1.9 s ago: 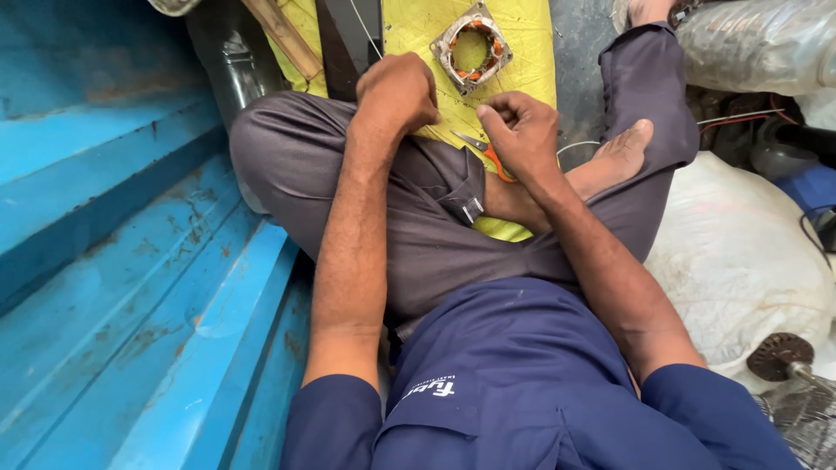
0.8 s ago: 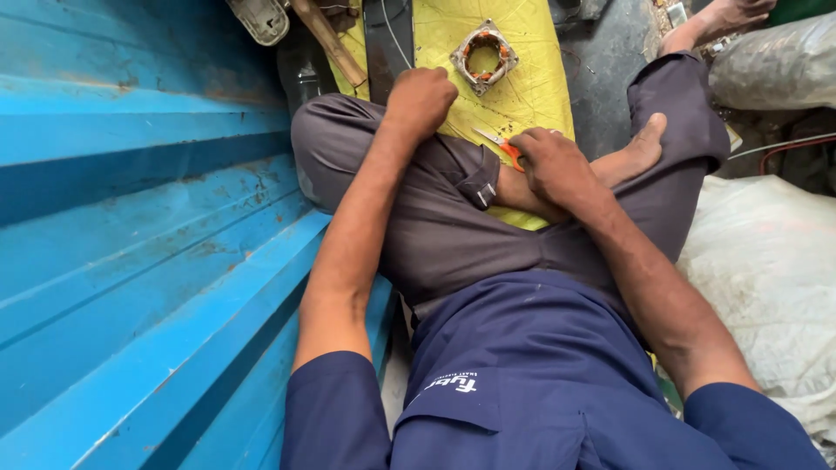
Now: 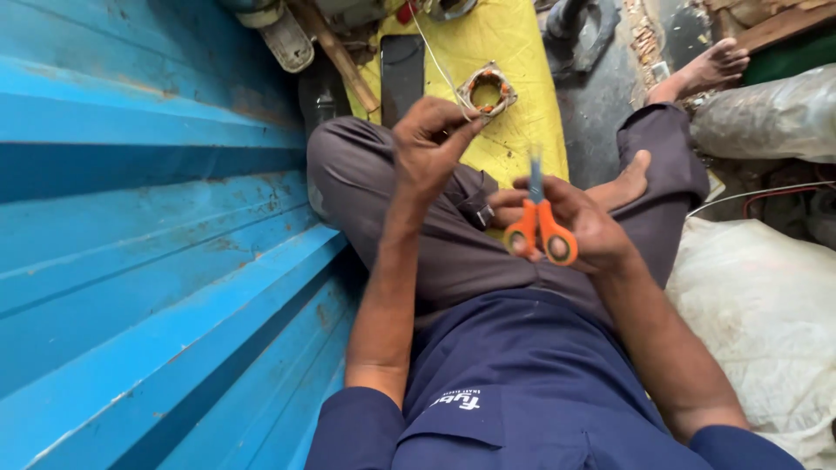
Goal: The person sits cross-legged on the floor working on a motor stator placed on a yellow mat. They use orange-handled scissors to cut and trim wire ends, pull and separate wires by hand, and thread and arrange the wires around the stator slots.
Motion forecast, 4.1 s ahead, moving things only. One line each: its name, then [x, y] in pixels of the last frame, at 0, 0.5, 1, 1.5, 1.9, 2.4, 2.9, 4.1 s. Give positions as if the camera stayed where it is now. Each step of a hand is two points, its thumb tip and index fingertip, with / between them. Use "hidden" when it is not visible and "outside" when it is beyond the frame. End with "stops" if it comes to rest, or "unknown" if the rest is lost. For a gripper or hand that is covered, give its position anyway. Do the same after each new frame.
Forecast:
orange-handled scissors: [537, 213] [486, 173] [474, 169] [458, 164] [451, 157] [441, 163] [448, 149] [433, 148]
long white wire sleeving: [441, 72] [440, 70] [444, 68] [439, 62] [442, 55] [469, 39] [443, 53] [453, 35]
short white sleeve piece: hidden hidden hidden hidden hidden hidden [372, 126] [402, 114]
left hand: [479, 128]/[473, 118] [493, 130]/[487, 112] [439, 134]/[433, 120] [422, 127]/[415, 113] [415, 120]/[408, 106] [402, 125]/[402, 118] [382, 124]/[381, 120] [400, 116]/[402, 111]
right hand: [554, 250]/[521, 181] [505, 196]/[464, 169] [468, 200]/[448, 152] [456, 194]/[434, 155] [444, 188]/[423, 147] [446, 194]/[417, 159] [459, 182]/[432, 146] [444, 185]/[419, 156]

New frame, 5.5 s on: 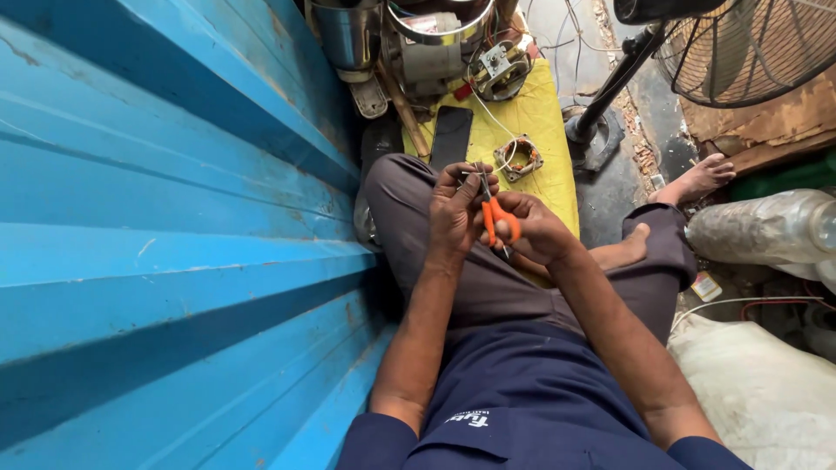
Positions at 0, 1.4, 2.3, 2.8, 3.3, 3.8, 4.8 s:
orange-handled scissors: [491, 209] [482, 209] [537, 219] [557, 199] stops
long white wire sleeving: [502, 128] [462, 133] [488, 177] [483, 116] stops
short white sleeve piece: [469, 172] [440, 175] hidden hidden hidden hidden [585, 162]
left hand: [473, 176]/[471, 170] [439, 173]/[440, 171] [494, 135]/[495, 133] [539, 169]/[540, 157] [529, 138]/[533, 132] [551, 162]/[554, 168] [578, 162]/[575, 156]
right hand: [501, 229]/[480, 205] [498, 226]/[470, 203] [554, 230]/[553, 226] [549, 196]/[552, 184] [588, 172]/[591, 163] [580, 187]/[580, 182] [592, 166]/[596, 162]

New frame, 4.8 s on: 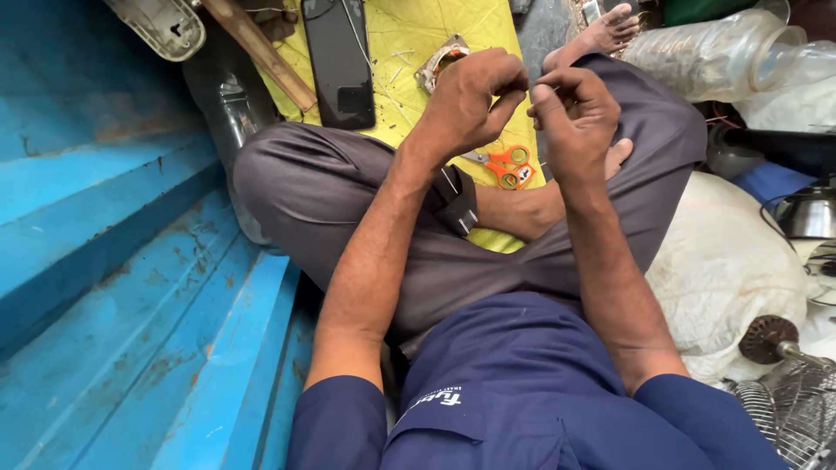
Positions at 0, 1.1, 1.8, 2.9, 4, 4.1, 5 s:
short white sleeve piece: [529, 89] [541, 96] [539, 94] [539, 92] [546, 85] [541, 87] [542, 96]
right hand: [538, 90]/[544, 83] [564, 80]/[571, 70] [556, 82]/[562, 73] [552, 90]/[552, 75] [558, 85]/[556, 82] [555, 85]/[553, 82] [566, 83]/[566, 102]

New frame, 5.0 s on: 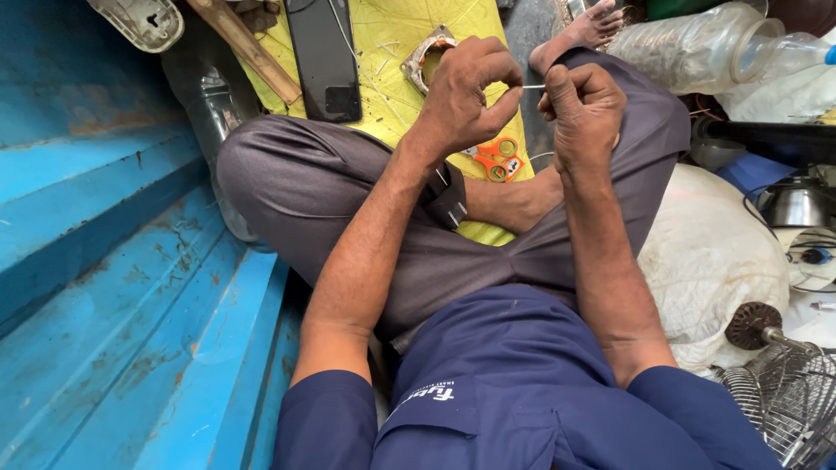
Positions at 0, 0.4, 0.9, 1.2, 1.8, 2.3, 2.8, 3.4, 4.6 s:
orange-handled scissors: [491, 157] [491, 157] [491, 157] [491, 157] [491, 157] [491, 157] [491, 157] [491, 157] [483, 210]
long white wire sleeving: [346, 39] [346, 39] [346, 39] [346, 39] [346, 39] [346, 39] [346, 39] [346, 39] [405, 64]
short white sleeve piece: [533, 86] [521, 83] [478, 62] [478, 62] [479, 59] [478, 56] [476, 58] hidden hidden
left hand: [517, 91]/[512, 86] [520, 92]/[518, 79] [420, 18]/[413, 10] [401, 21]/[394, 15] [404, 17]/[398, 13] [411, 25]/[404, 8] [442, 38]/[427, 15] [426, 50]/[406, 31] [411, 78]/[401, 36]
right hand: [556, 72]/[557, 92] [570, 63]/[567, 83] [613, 50]/[595, 67] [487, 101]/[488, 91] [479, 73]/[483, 70] [474, 79]/[479, 71] [471, 99]/[471, 98] [487, 107]/[487, 108] [496, 235]/[467, 183]

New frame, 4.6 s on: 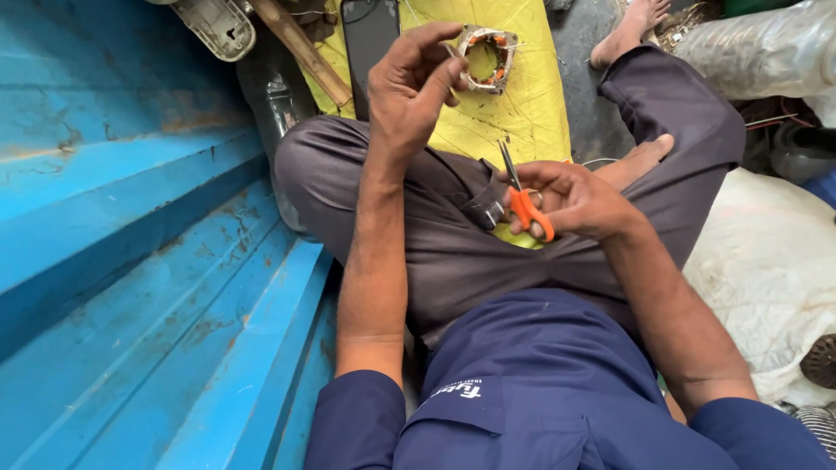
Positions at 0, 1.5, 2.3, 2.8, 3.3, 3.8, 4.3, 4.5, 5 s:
orange-handled scissors: [521, 198] [462, 109] [533, 157] stops
motor stator with copper windings: [485, 60] [485, 60] [485, 60] [485, 60] [485, 60] [501, 54] hidden hidden hidden
long white wire sleeving: [453, 52] [482, 24] [493, 68] [499, 94] stops
short white sleeve piece: hidden [422, 38] [548, 105] [542, 65] [537, 32] [532, 27] [563, 45] [567, 64] [612, 55]
left hand: [458, 66]/[451, 26] [426, 40]/[433, 32] [537, 102]/[536, 91] [480, 30]/[472, 21] [482, 25]/[475, 15] [502, 15]/outside [534, 8]/outside [538, 13]/[536, 7] [529, 22]/[530, 7]
right hand: [532, 219]/[507, 170] [468, 141]/[445, 99] [539, 117]/[536, 100] [544, 58]/[551, 32] [557, 34]/[557, 31] [548, 31]/[546, 26] [557, 46]/[557, 37] [561, 65]/[561, 55] [557, 116]/[559, 97]

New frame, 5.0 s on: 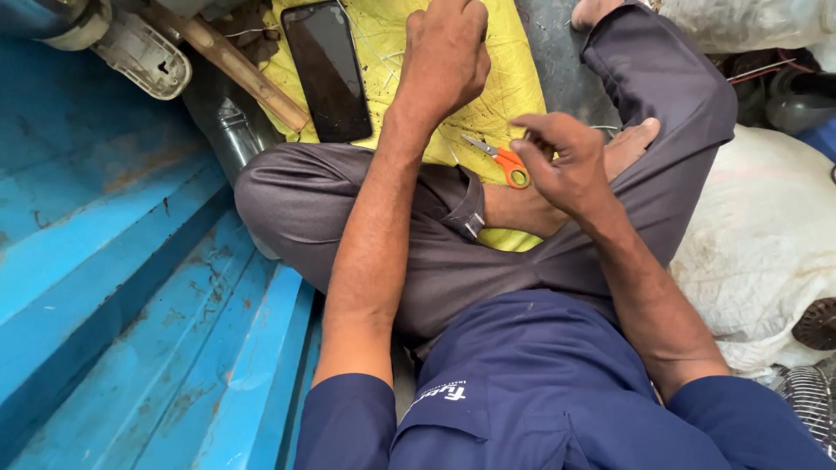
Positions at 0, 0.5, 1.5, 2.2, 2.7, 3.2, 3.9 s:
short white sleeve piece: [572, 75] [625, 63] [568, 61] [577, 40] [574, 42] [563, 46] [568, 40]
left hand: [479, 43]/[477, 27] [512, 39]/[508, 31] [534, 54]/[526, 53] [539, 54]/[519, 58] [533, 54]/[516, 56] stops
right hand: [519, 143]/[519, 123] [612, 62]/[626, 42] [582, 38]/[585, 37] [566, 40]/[584, 16] [561, 43]/[580, 22] [550, 47]/[569, 25] [552, 40]/[567, 28]

